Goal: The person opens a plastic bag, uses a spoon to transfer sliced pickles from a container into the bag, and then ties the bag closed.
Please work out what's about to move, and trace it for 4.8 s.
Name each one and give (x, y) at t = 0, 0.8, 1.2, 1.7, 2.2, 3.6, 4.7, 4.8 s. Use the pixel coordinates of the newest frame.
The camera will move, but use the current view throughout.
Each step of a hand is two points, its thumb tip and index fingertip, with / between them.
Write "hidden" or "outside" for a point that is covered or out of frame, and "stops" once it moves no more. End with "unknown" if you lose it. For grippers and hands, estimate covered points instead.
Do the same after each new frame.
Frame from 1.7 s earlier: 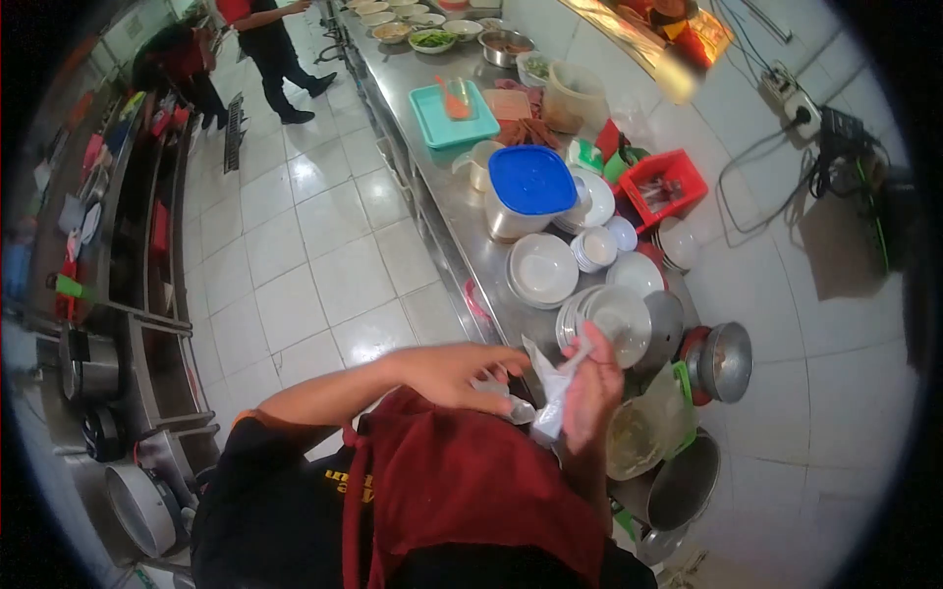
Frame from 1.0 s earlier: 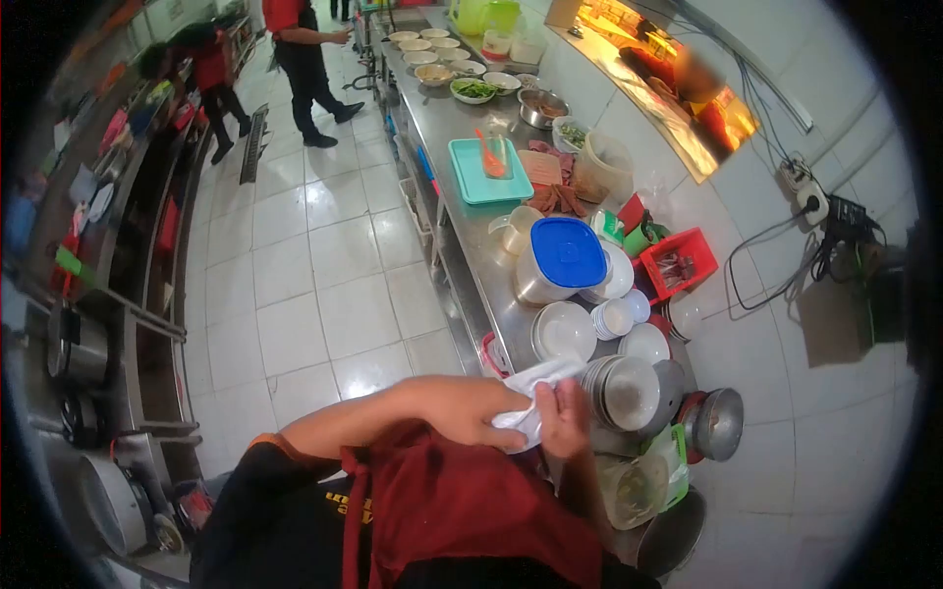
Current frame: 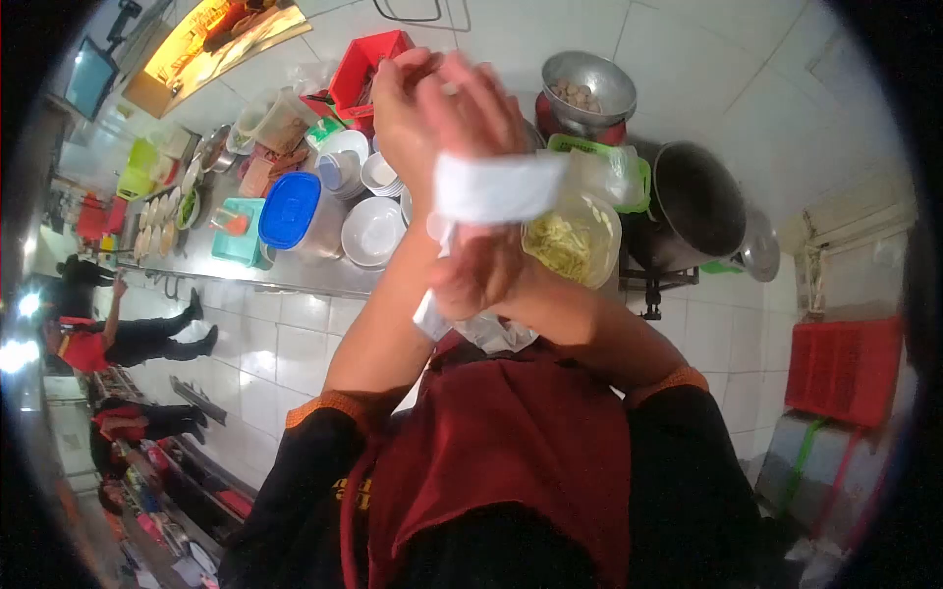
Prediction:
white plastic bag: (486, 199) (543, 210) (536, 249) (526, 265) (484, 281) (400, 258) (465, 254) (466, 256)
left hand: (418, 80)/(422, 70) (438, 150)/(456, 152) (415, 190)/(433, 200) (468, 252)/(467, 259) (449, 272)/(438, 257) (383, 320)/(361, 307) (489, 263)/(495, 287) (500, 263)/(504, 288)
right hand: (411, 262)/(436, 88) (525, 224)/(552, 159) (540, 206)/(536, 194) (552, 231)/(567, 228) (507, 237)/(497, 230) (457, 253)/(465, 239) (520, 225)/(523, 211) (519, 225)/(522, 212)

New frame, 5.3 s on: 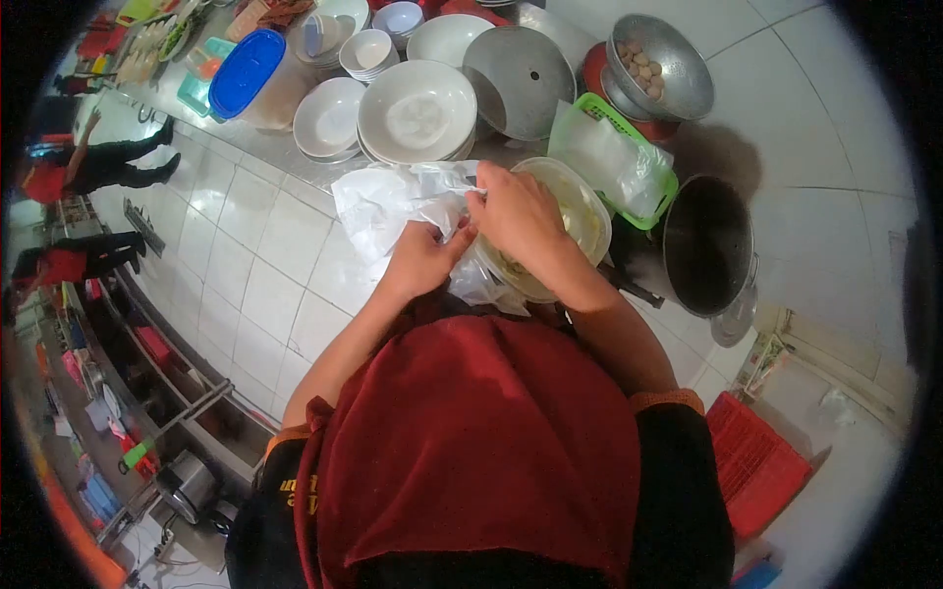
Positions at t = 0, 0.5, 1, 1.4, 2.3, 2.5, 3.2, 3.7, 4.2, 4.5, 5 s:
white plastic bag: (401, 209) (443, 204) (411, 190) (343, 188) (408, 181) (412, 182) (398, 187) (161, 235) (92, 268) (76, 278) (105, 288)
orange plastic spoon: (208, 66) (208, 66) (208, 66) (208, 66) (208, 66) (208, 66) (208, 66) (208, 66) (208, 66) (206, 64) (183, 58)
metal tongs: hidden hidden (526, 266) (541, 222) (510, 243) (519, 239) (530, 221) (511, 226) stops
left hand: (472, 228)/(464, 229) (465, 249)/(463, 236) (367, 205)/(397, 216) (372, 232)/(372, 224) (474, 247)/(473, 227) (475, 245)/(471, 240) (458, 249)/(454, 246) (125, 204)/(113, 173) unknown
right hand: (474, 191)/(486, 181) (574, 291)/(588, 269) (537, 280)/(555, 281) (554, 236)/(555, 217) (529, 247)/(525, 231) (547, 251)/(540, 236) (554, 240)/(549, 226) (453, 192)/(455, 169) (128, 97)/(135, 87) (168, 78)/(176, 60) (188, 57)/(193, 51)

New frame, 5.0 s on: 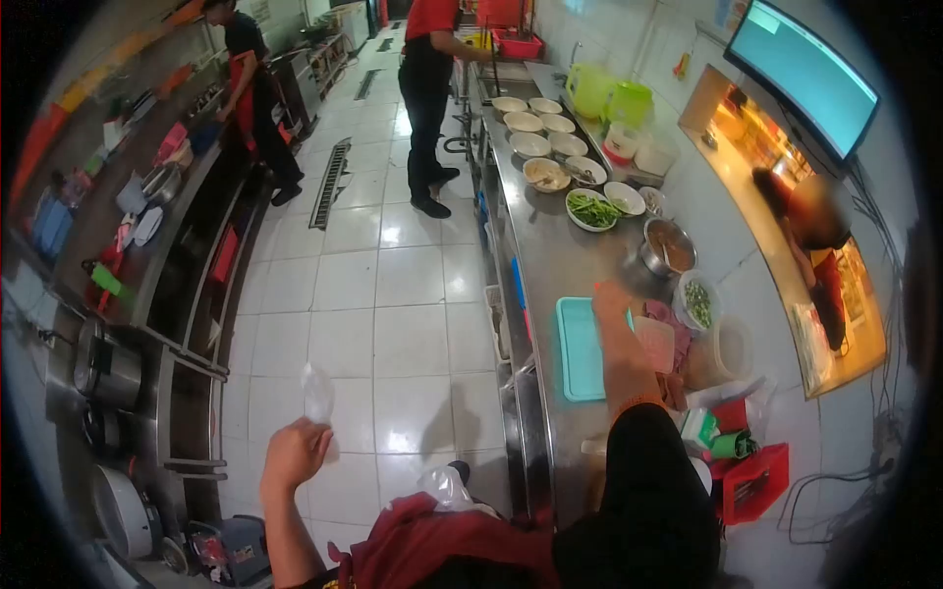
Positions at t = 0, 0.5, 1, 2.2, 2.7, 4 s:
white plastic bag: (317, 398) (376, 427) outside outside outside outside
orange plastic spoon: (615, 312) (632, 292) (780, 560) hidden outside outside
left hand: (331, 429)/(324, 421) (389, 477)/(384, 454) outside outside outside outside
right hand: (600, 286)/(605, 283) (655, 270)/(658, 265) unknown

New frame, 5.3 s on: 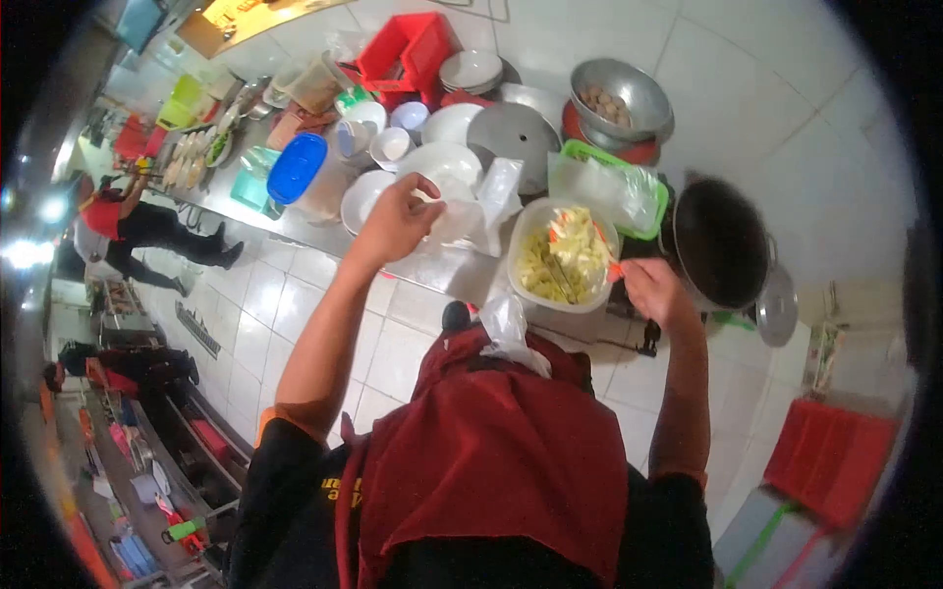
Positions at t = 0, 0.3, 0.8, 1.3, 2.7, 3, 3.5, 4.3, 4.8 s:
white plastic bag: (474, 211) (469, 200) (497, 235) (479, 218) (575, 186) (579, 200) (561, 187) (563, 219) (521, 247)
orange plastic spoon: (589, 253) (598, 257) (595, 263) (601, 269) (596, 268) (582, 271) (590, 262) (615, 255) (570, 238)
scoop of sliced pickles: (579, 240) (584, 242) (581, 245) (588, 251) (580, 234) (566, 241) (583, 224) (589, 200) (539, 232)
left hand: (435, 208)/(429, 201) (443, 235)/(443, 221) (467, 254)/(463, 211) (484, 273)/(481, 253) (523, 235)/(541, 193) (537, 211)/(531, 198) (554, 268)/(560, 244) (536, 299)/(553, 277) (459, 217)/(484, 193)
right hand: (625, 262)/(611, 278) (630, 269)/(617, 287) (625, 273)/(608, 287) (631, 281)/(615, 295) (612, 277)/(586, 288) (602, 280)/(578, 293) (604, 262)/(578, 267) (622, 243)/(617, 256) (603, 278)/(605, 255)

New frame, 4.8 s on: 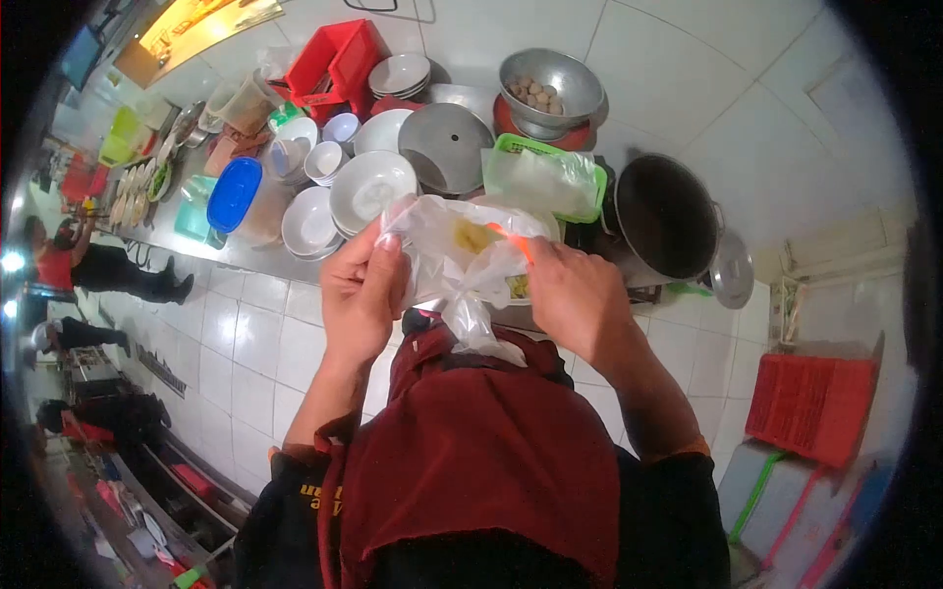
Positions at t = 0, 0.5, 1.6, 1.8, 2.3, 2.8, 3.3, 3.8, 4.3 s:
white plastic bag: (454, 253) (386, 275) (405, 255) (405, 254) (406, 259) (412, 253) (401, 248) (419, 244) (427, 240)
orange plastic spoon: (505, 236) (445, 286) (494, 247) (489, 261) (485, 262) (513, 264) (540, 248) (554, 239) (552, 250)
scoop of sliced pickles: hidden hidden hidden hidden hidden (487, 258) (520, 236) (533, 224) (531, 236)
left hand: (388, 231)/(411, 203) (342, 270)/(350, 236) (448, 268)/(429, 234) (453, 265)/(435, 232) (455, 276)/(429, 240) (459, 271)/(439, 244) (379, 214)/(404, 206) (407, 222)/(425, 207) (420, 238)/(437, 189)
right hand: (543, 271)/(543, 247) (490, 281)/(494, 276) (508, 259)/(514, 261) (500, 265)/(510, 264) (495, 258)/(507, 270) (540, 263)/(537, 277) (578, 255)/(564, 258) (592, 247)/(578, 248) (594, 258)/(577, 264)

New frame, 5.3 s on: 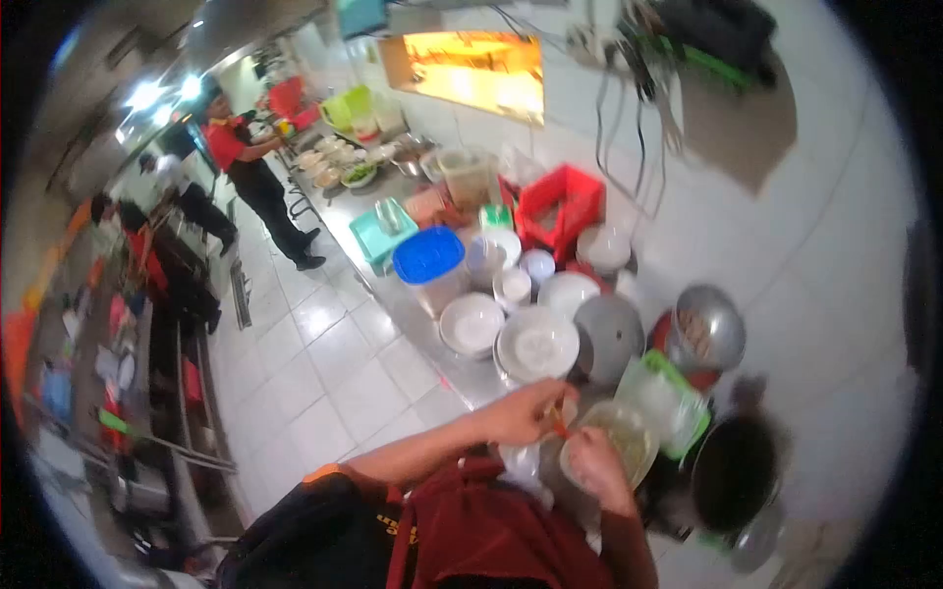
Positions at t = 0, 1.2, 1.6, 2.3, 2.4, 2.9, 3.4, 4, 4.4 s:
white plastic bag: (548, 449) (522, 417) hidden hidden hidden (517, 417) (553, 418) (567, 421) (571, 407)
orange plastic spoon: (558, 424) (541, 419) hidden hidden hidden (538, 428) (630, 428) (604, 444) (600, 445)
left hand: (553, 420)/(573, 393) (535, 386)/(548, 371) (531, 375)/(540, 374) (493, 393)/(510, 385) unknown
right hand: (574, 429)/(572, 443) (531, 423)/(537, 413) (553, 411)/(560, 410) (566, 416)/(576, 419) unknown

